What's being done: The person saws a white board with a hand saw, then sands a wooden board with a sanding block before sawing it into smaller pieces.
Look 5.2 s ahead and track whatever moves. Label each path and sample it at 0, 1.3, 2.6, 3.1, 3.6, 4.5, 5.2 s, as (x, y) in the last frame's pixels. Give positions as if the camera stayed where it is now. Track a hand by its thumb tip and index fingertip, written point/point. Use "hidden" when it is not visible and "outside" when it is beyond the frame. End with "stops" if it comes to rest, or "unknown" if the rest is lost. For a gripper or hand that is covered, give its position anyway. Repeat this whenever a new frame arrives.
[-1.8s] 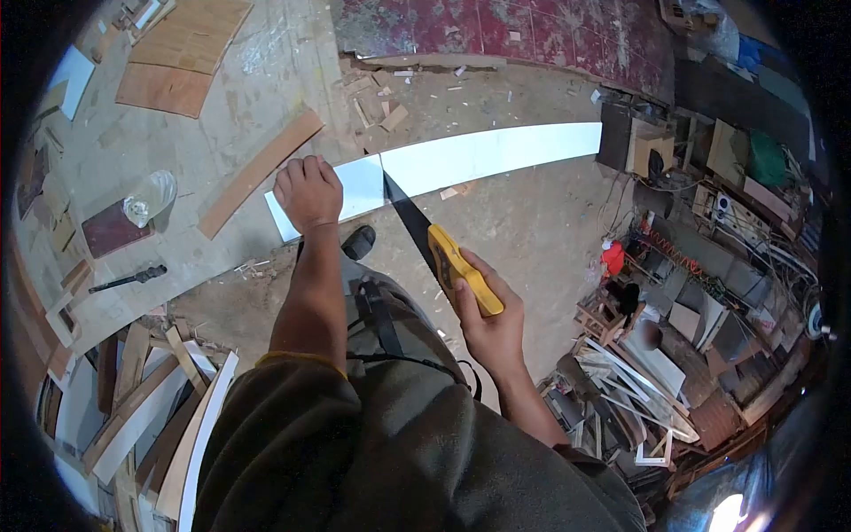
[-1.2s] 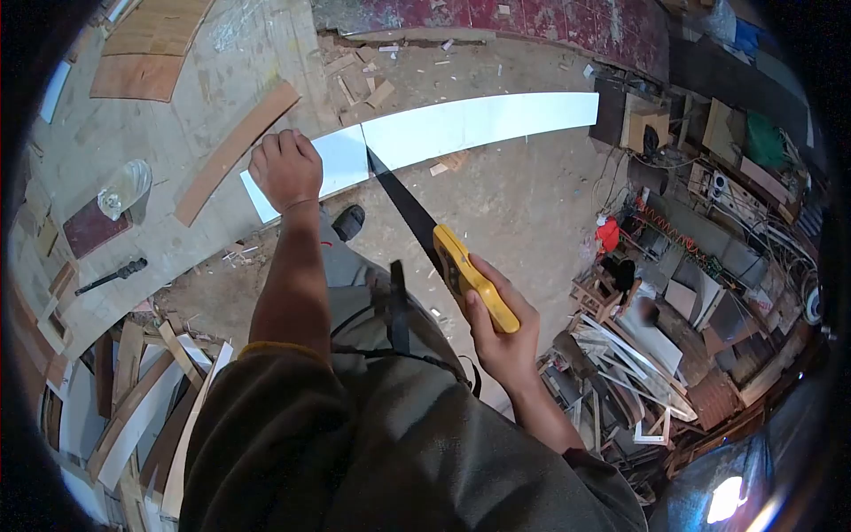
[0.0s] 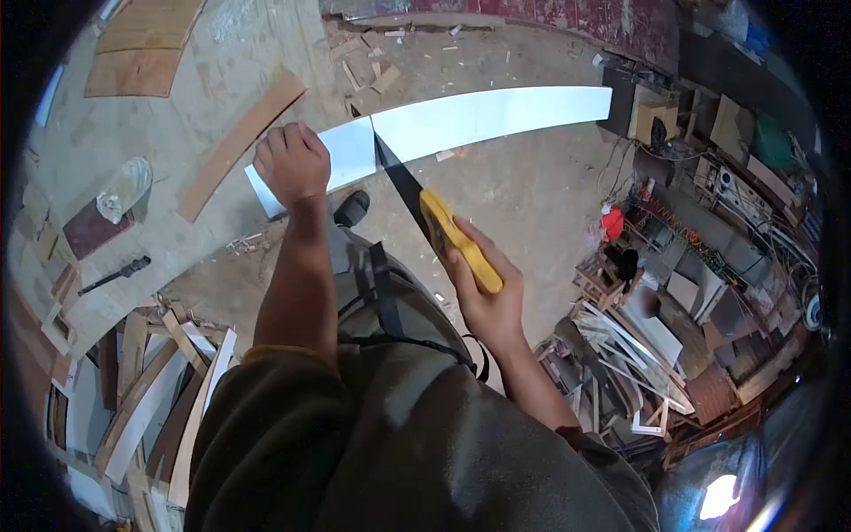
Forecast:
hand saw with yellow handle: (428, 213) (432, 227) (435, 241) (410, 203) (413, 196) (411, 214) (431, 259)
right hand: (455, 255)/(461, 219) (462, 282)/(470, 246) (466, 300)/(473, 264) (433, 255)/(438, 219) (438, 248)/(443, 216) (429, 266)/(435, 236) (459, 327)/(469, 295)

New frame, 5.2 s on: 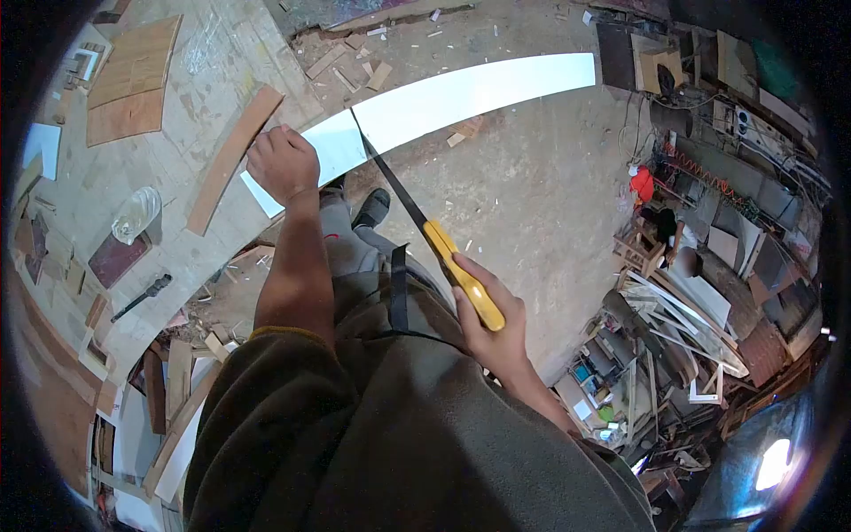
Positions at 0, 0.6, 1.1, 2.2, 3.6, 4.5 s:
hand saw with yellow handle: (429, 230) (506, 206) (263, 72) (241, 58) stops
long white board: (420, 106) (425, 103) (404, 114) (422, 103) (439, 100) (446, 102)
right hand: (456, 292)/(461, 255) (533, 303)/(549, 255) outside/(330, 25) (480, 61)/(525, 62) (508, 86)/(530, 106) (516, 92)/(538, 115)

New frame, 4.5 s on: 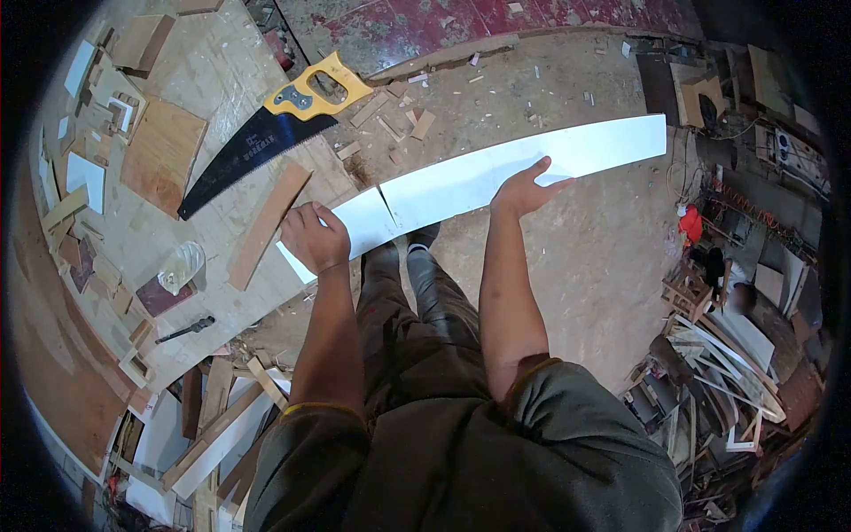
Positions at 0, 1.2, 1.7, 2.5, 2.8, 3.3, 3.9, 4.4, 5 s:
long white board: (472, 177) (510, 223) (504, 144) (483, 226) (600, 229) (560, 278) (546, 313) (522, 296) (467, 334)
left hand: (317, 205)/(313, 206) (317, 205)/(315, 206) (313, 203)/(311, 206) (310, 202)/(307, 206) (311, 201)/(308, 204) (312, 201)/(307, 207) (330, 228)/(309, 215) (424, 311)/(400, 273) (460, 380)/(468, 365)
right hand: (547, 159)/(572, 181) (539, 227)/(544, 248) (536, 135)/(563, 156) (510, 236)/(510, 259) (621, 233)/(604, 231) (579, 266)/(565, 268) (541, 298)/(539, 305) (509, 280)/(511, 291) (434, 280)/(422, 283)

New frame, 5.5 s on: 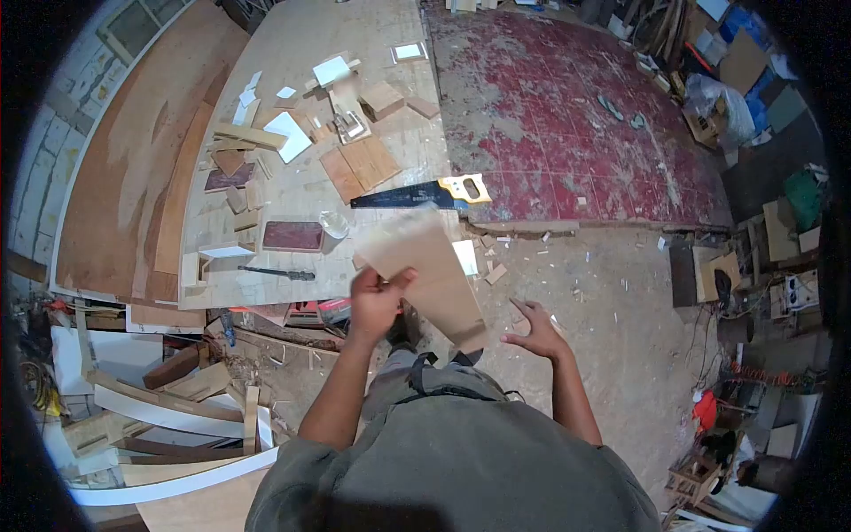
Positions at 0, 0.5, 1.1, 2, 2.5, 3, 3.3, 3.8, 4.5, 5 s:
long white board: (425, 277) (334, 234) (338, 224) (371, 167) stops
short white board piece: (464, 258) (464, 258) (464, 258) (464, 258) (464, 258) (464, 258) (437, 262) (391, 228) (289, 242) (222, 288)
left hand: (415, 273)/(410, 263) (252, 219)/(266, 215) (239, 243)/(258, 241) (258, 317)/(277, 317) (258, 312)/(275, 311) (285, 268)/(297, 270) (311, 247)/(323, 251) (388, 263)/(369, 230) (265, 250)/(292, 232) (193, 310)/(219, 268)
right hand: (502, 337)/(513, 297) (396, 307)/(416, 241) (381, 255)/(367, 197) (383, 172)/(371, 139) (387, 172)/(374, 143) (488, 214)/(496, 206) (466, 265)/(480, 261) (411, 237)/(420, 226) (358, 182)/(355, 175) (329, 220)/(323, 214)

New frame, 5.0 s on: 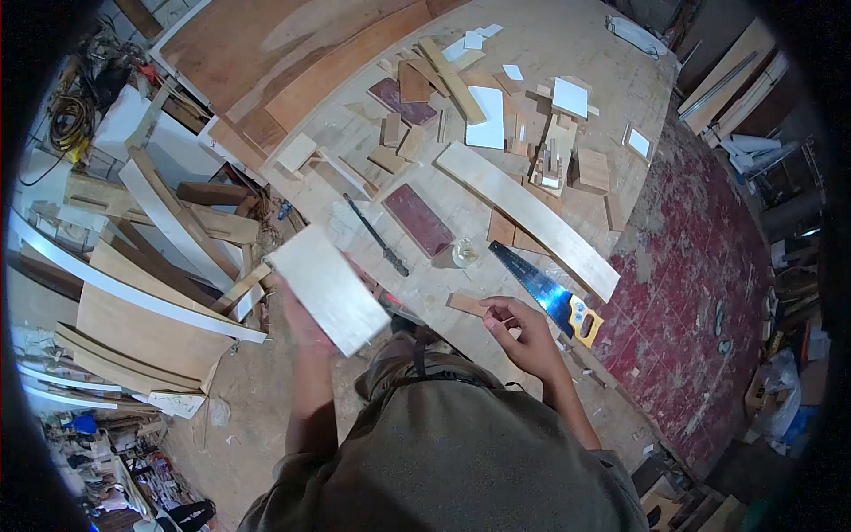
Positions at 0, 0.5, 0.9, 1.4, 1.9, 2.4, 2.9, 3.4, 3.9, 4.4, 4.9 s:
short white board piece: (328, 289) (299, 264) (266, 255) (267, 219) (303, 190) (328, 255) hidden hidden hidden hidden (337, 245)
maroon sanding block: (418, 219) (418, 219) (410, 212) (394, 208) (392, 225) (313, 185) (285, 202) (285, 188) (284, 178) (269, 161) (301, 115)
left hand: (277, 274)/(337, 247) (249, 240)/(294, 228) (217, 251)/(248, 246) (226, 217)/(256, 213) (274, 215)/(286, 171) (318, 255)/(329, 214) (309, 216)/(349, 200) (331, 245)/(345, 218) (276, 214)/(338, 193) (274, 198)/(329, 181) (279, 203)/(325, 185)
right hand: (489, 322)/(486, 304) (393, 234)/(404, 214) (398, 236)/(416, 192) (380, 193)/(396, 194) (353, 222)/(386, 196) (280, 238)/(272, 182) (266, 259)/(249, 203) (271, 239)/(249, 190) (267, 235)/(251, 185) (258, 219)/(237, 170) (285, 163)/(276, 116)

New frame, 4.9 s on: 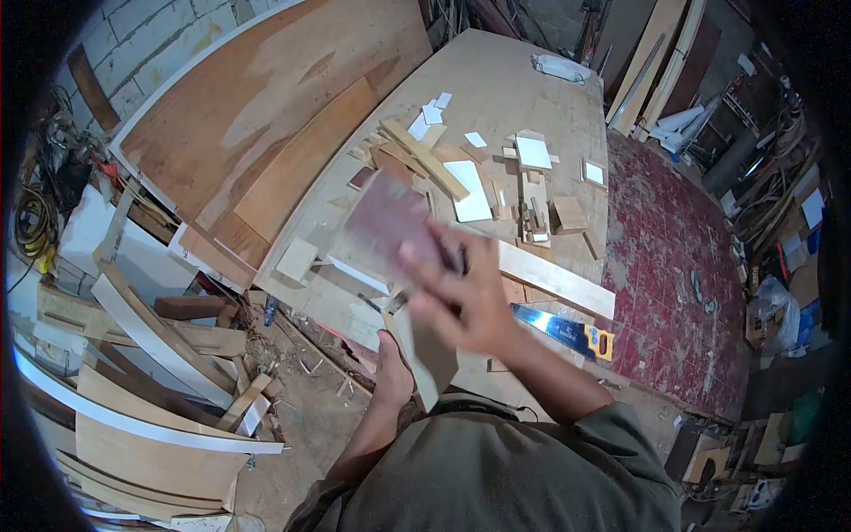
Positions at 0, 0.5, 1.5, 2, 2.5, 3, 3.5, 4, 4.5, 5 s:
short white board piece: (423, 351) (395, 311) (354, 306) (382, 356) (428, 377) (415, 359) (421, 374) (435, 387) (399, 355) (368, 377)
maroon sanding block: (396, 237) (424, 235) (485, 274) (408, 325) (393, 331) (432, 316) (427, 314) (421, 319) (523, 310) (509, 330)
left hand: (377, 329)/(408, 300) (380, 345)/(389, 313) (365, 341)/(360, 317) (390, 362)/(382, 313) (443, 379)/(426, 332) (424, 380)/(421, 332) (421, 398)/(420, 341) (433, 415)/(438, 365) (398, 392)/(401, 354) (356, 359)/(346, 349)
right hand: (417, 294)/(406, 247) (445, 297)/(436, 241) (512, 338)/(498, 280) (442, 381)/(416, 330) (431, 388)/(404, 346) (463, 373)/(444, 327) (452, 368)/(433, 321) (443, 374)/(427, 329) (563, 293)/(516, 282) (541, 317)/(501, 318)

